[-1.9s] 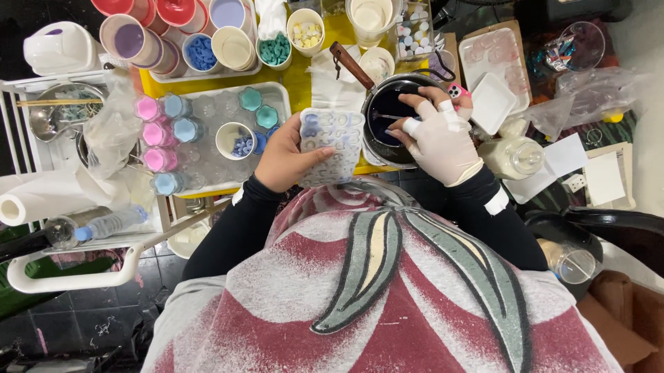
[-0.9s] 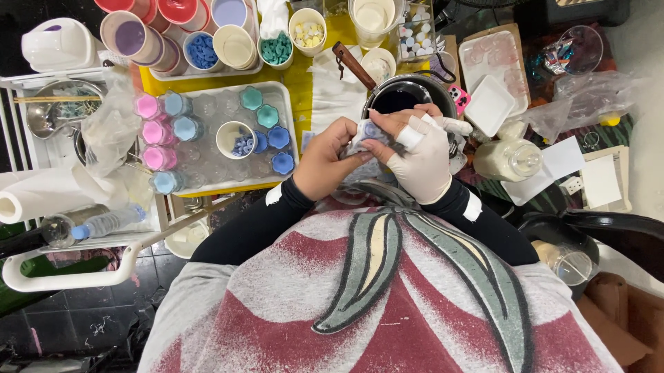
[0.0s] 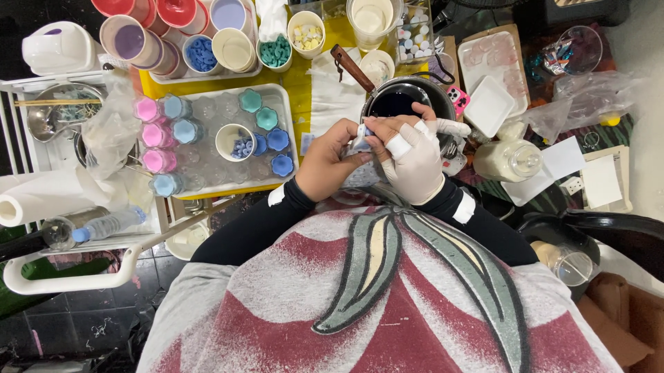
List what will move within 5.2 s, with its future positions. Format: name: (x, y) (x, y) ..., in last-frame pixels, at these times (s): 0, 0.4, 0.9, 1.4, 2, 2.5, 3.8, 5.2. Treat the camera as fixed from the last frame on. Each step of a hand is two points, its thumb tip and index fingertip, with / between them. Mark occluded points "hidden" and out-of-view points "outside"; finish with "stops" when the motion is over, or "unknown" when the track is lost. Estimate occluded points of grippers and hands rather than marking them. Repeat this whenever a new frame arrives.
white silicone alphabet mold: (363, 155) (364, 156) (364, 154) (364, 157) (362, 156) (363, 155) (368, 155) (327, 149)
small blue wax letter: (366, 135) (367, 131) (366, 135) (368, 129) hidden hidden (374, 126) (389, 135)
left hand: (371, 158)/(368, 141) (372, 157)/(366, 140) (374, 156)/(369, 136) (370, 157)/(364, 137) (367, 154)/(362, 133) (371, 156)/(360, 138) (375, 157)/(365, 137) (318, 147)/(305, 124)
right hand: (368, 138)/(368, 121) (372, 134)/(368, 118) (375, 129)/(370, 116) (370, 136)/(370, 115) (371, 137)/(369, 115) (376, 143)/(368, 113) (384, 128)/(374, 114) (394, 131)/(393, 128)

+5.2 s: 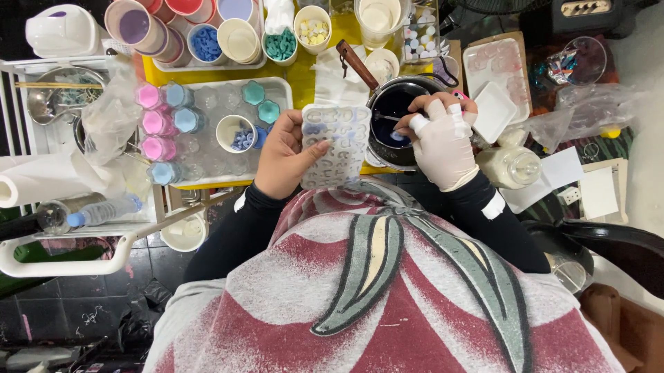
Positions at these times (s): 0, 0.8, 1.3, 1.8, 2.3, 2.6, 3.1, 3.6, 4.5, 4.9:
white silicone alphabet mold: (334, 146) (362, 150) (363, 151) (364, 161) (367, 162) (369, 159) (367, 150) (367, 152) (367, 149) (368, 144)
small blue wax letter: (316, 128) (357, 132) (366, 144) (357, 150) (358, 146) (365, 142) (364, 137) (363, 135) (364, 136) (406, 157)
left hand: (325, 144)/(314, 121) (365, 155)/(348, 135) (363, 157)/(349, 150) (365, 162)/(356, 149) (367, 160)/(365, 137) (369, 160)/(365, 139) (367, 158)/(354, 143) (367, 156)/(356, 140) (366, 152)/(357, 135) (355, 145)/(349, 126)
right hand: (402, 131)/(401, 128) (364, 147)/(370, 114) (359, 159)/(359, 130) (361, 161)/(361, 146) (365, 158)/(368, 151) (367, 152)/(375, 140) (364, 146)/(373, 135) (363, 146)/(375, 131) (361, 147)/(371, 139) (409, 155)/(405, 163)

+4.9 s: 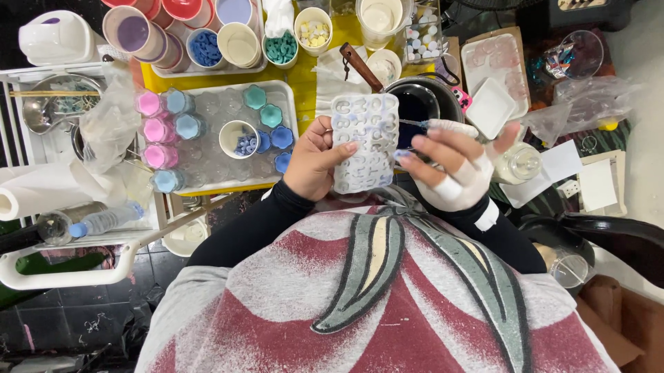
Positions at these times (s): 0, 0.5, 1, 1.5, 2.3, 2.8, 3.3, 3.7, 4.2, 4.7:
white silicone alphabet mold: (364, 143) (373, 149) (379, 147) (377, 151) (379, 147) (382, 149) (381, 148) (355, 155) (250, 135) (169, 134)
small blue wax letter: (403, 155) (384, 153) (370, 159) (370, 163) (376, 163) (380, 162) (380, 163) (358, 160) (313, 141) (238, 138)
left hand: (351, 144)/(345, 126) (365, 165)/(374, 134) (369, 169)/(372, 151) (370, 174)/(370, 159) (371, 173)/(374, 157) (373, 170)/(376, 163) (374, 164)/(374, 165) (351, 162)/(352, 163) (210, 130)/(229, 120) (116, 135)/(134, 122)
right hand: (406, 154)/(402, 162) (396, 158)/(390, 161) (388, 165)/(385, 167) (382, 157)/(392, 159) (375, 162)/(377, 155) (384, 154)/(380, 155) (381, 158)/(382, 158) (355, 165)/(360, 155) (310, 147)/(319, 133) (242, 144)/(245, 135)

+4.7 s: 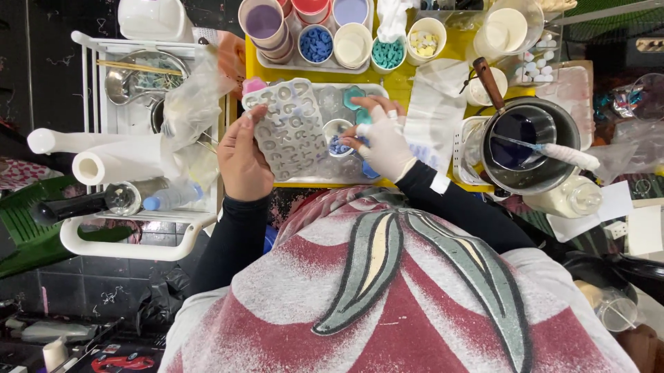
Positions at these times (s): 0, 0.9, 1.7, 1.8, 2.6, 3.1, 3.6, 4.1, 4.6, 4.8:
white silicone alphabet mold: (287, 127) (389, 138) (445, 136) (451, 138) (454, 148) (449, 147) (451, 138) (446, 132) stops
left hand: (243, 122)/(259, 112) (379, 144)/(384, 104) (431, 135)/(442, 116) (437, 137)/(448, 118) (443, 147)/(449, 127) (438, 146)/(445, 125) (439, 138)/(448, 117) (437, 129)/(450, 109) stops
right hand: (342, 146)/(346, 138) (563, 133)/(518, 128) (537, 159)/(546, 154) (539, 161)/(547, 155) (532, 161)/(545, 156) (541, 154)/(538, 152) (487, 192)/(513, 139) (492, 198)/(515, 159) (474, 192)/(506, 141) (498, 187)/(503, 153)

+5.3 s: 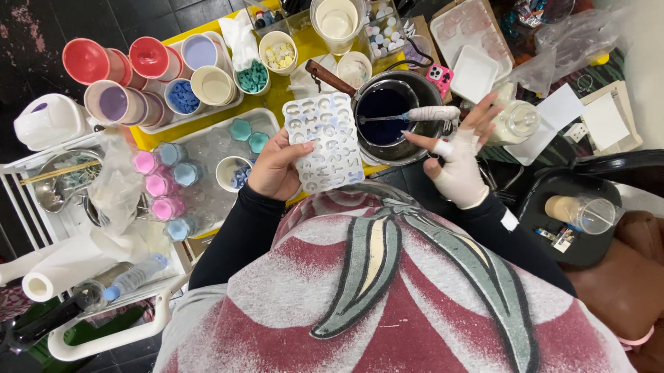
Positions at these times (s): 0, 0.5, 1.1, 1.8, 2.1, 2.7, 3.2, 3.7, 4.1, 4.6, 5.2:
metal spoon with white wrapped handle: (412, 114) (412, 114) (412, 114) (412, 114) (412, 114) (412, 114) (412, 114) (412, 114) (412, 114) (412, 114) (401, 103)
left hand: (311, 147)/(319, 117) (305, 146)/(315, 118) (307, 146)/(315, 117) (302, 151)/(309, 124) (305, 150)/(313, 126) (302, 149)/(309, 124) (301, 152)/(308, 127) (299, 151)/(304, 124) (300, 151)/(307, 126) (298, 150)/(305, 124) (294, 149)/(306, 121)
right hand: (426, 161)/(410, 134) (424, 140)/(406, 138) (415, 144)/(422, 148) (398, 138)/(441, 102) (396, 130)/(451, 93) (409, 130)/(456, 86) (409, 130)/(420, 107) (408, 138)/(456, 92) (394, 134)/(457, 73) (402, 140)/(459, 67) (419, 112)/(431, 92)

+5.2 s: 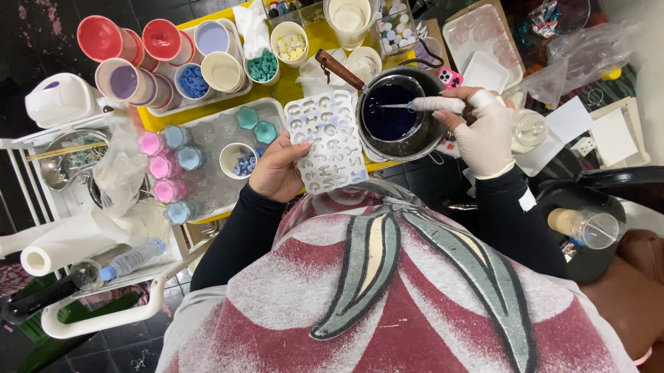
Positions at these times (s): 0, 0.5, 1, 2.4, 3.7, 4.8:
white silicone alphabet mold: (326, 141) (305, 137) (327, 133) (344, 121) (370, 134) (376, 130)
metal spoon with white wrapped handle: (418, 105) (416, 98) (457, 127) (457, 120) (447, 97) (448, 118)
left hand: (308, 144)/(322, 116) (287, 147)/(289, 116) (309, 138)/(313, 107) (279, 114)/(334, 94) (309, 115)/(360, 102) (311, 106)/(368, 93)
right hand: (435, 114)/(449, 95) (414, 110)/(432, 90) (477, 126)/(477, 131) (490, 113)/(478, 116) (486, 86)/(477, 92) (483, 100)/(476, 109)

